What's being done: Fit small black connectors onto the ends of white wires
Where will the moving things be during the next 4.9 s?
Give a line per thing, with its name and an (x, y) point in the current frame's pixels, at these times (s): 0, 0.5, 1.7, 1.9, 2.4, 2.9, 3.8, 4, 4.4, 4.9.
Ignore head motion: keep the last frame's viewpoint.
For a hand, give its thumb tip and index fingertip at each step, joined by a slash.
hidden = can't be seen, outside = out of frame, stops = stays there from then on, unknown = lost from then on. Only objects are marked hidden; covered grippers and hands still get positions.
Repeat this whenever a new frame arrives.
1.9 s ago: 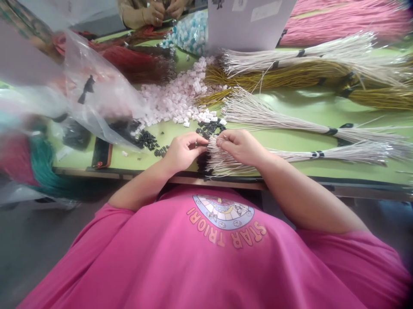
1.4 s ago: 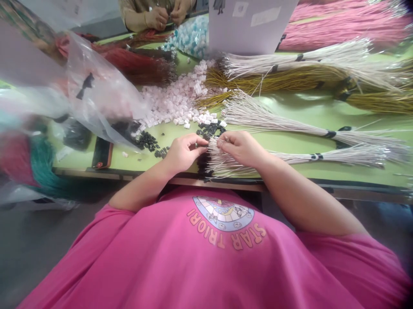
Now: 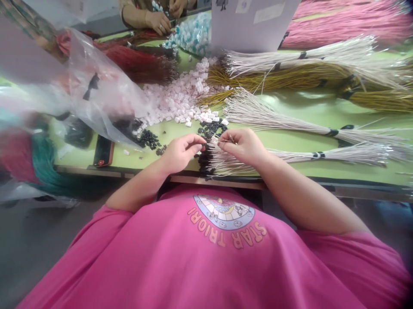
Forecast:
left hand: (202, 147)/(206, 145) (210, 143)/(213, 143) (212, 145)/(214, 144) (213, 147)/(215, 148) (177, 142)/(178, 138) (188, 142)/(191, 144) (205, 142)/(207, 143) (209, 145)/(210, 146) (210, 143)/(212, 144) (199, 140)/(201, 139)

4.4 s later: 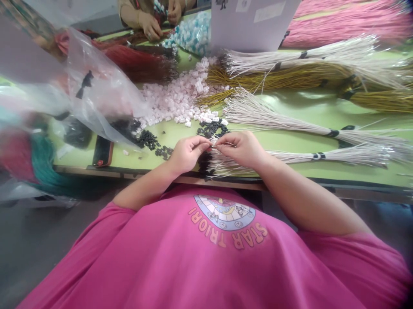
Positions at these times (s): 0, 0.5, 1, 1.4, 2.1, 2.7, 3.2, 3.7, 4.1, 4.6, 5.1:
left hand: (210, 144)/(211, 144) (199, 140)/(201, 140) (189, 145)/(192, 144) (208, 146)/(209, 145) (210, 145)/(213, 143) (206, 145)/(210, 143) (177, 148)/(180, 146) (199, 150)/(203, 144) (213, 147)/(216, 144) (213, 147)/(216, 145) (214, 149)/(219, 146)
right hand: (219, 147)/(212, 148) (218, 144)/(214, 147) (221, 146)/(217, 147) (219, 145)/(218, 148) (217, 145)/(217, 153) (220, 144)/(220, 149) (230, 151)/(224, 151) (227, 149)/(225, 151) (226, 147)/(224, 151) stops

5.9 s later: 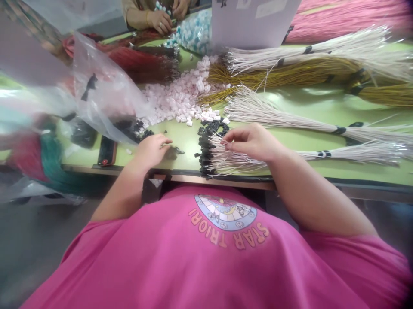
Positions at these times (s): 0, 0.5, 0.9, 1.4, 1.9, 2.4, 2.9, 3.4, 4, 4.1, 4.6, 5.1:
left hand: (169, 145)/(172, 143) (170, 146)/(173, 146) (175, 148)/(178, 148) (183, 148)/(182, 146) (211, 146)/(210, 141) (211, 146)/(213, 143) (216, 151)/(219, 146) (177, 144)/(179, 141) (193, 148)/(192, 145) (204, 151)/(203, 147) (213, 147)/(214, 143) (213, 149)/(217, 146)
right hand: (227, 148)/(222, 145) (225, 148)/(222, 149) (222, 146)/(221, 149) (222, 148)/(219, 151) (222, 146)/(225, 153) (225, 145)/(225, 153) (221, 147)/(222, 154) (225, 147)/(221, 144) (221, 147)/(219, 148) (221, 147)/(220, 150) (223, 147)/(224, 153) (224, 148)/(224, 152)

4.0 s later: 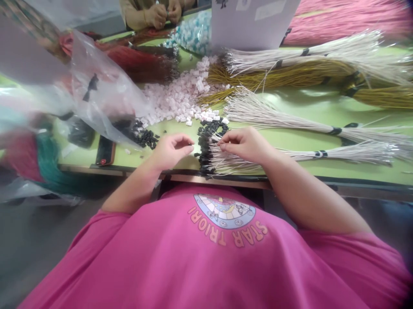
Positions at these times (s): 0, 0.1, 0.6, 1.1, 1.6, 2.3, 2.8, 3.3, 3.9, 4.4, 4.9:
left hand: (192, 148)/(192, 145) (203, 151)/(203, 146) (212, 147)/(214, 143) (213, 149)/(216, 146) (213, 149)/(216, 146) (204, 144)/(206, 139) (176, 145)/(176, 145) (180, 143)/(182, 140) (207, 146)/(208, 144) (209, 148)/(211, 144) (210, 151)/(214, 147)

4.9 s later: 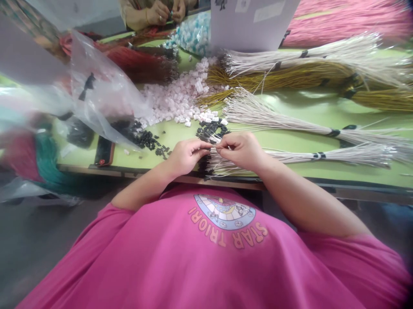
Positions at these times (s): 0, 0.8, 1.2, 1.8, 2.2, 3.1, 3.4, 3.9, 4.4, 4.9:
white wire bundle with black connectors: (293, 157) (293, 157) (293, 157) (293, 157) (293, 157) (293, 157) (293, 157) (293, 157) (291, 154) (291, 143)
left hand: (209, 152)/(213, 148) (181, 142)/(184, 139) (186, 143)/(185, 143) (191, 142)/(191, 140) (208, 150)/(207, 147) (211, 153)/(211, 150) (214, 154)/(213, 152) (210, 155)/(209, 155) (254, 184)/(276, 147) (231, 141)/(232, 142)
right hand: (221, 149)/(219, 155) (220, 143)/(217, 145) (218, 150)/(216, 150) (219, 147)/(217, 150) (221, 149)/(218, 153) (221, 150)/(217, 155) (216, 150)/(215, 156) (227, 154)/(224, 158) (337, 155)/(329, 155) (361, 155)/(342, 154)

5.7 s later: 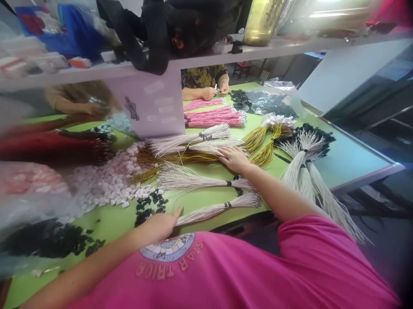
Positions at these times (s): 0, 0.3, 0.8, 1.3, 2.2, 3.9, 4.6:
white wire bundle with black connectors: (208, 212) (208, 210) (209, 210) (203, 212) (203, 220) (198, 213) (193, 220)
left hand: (168, 227)/(181, 207) (166, 226)/(180, 207) (169, 225)/(181, 205) (174, 224)/(184, 203) (165, 226)/(166, 225) (169, 224)/(172, 222) (177, 223)/(176, 203)
right hand: (220, 157)/(218, 149) (220, 158)/(218, 149) (219, 157)/(219, 149) (189, 225)/(189, 202) (186, 219)/(188, 218) (185, 128)/(187, 123) (192, 183)/(195, 177)

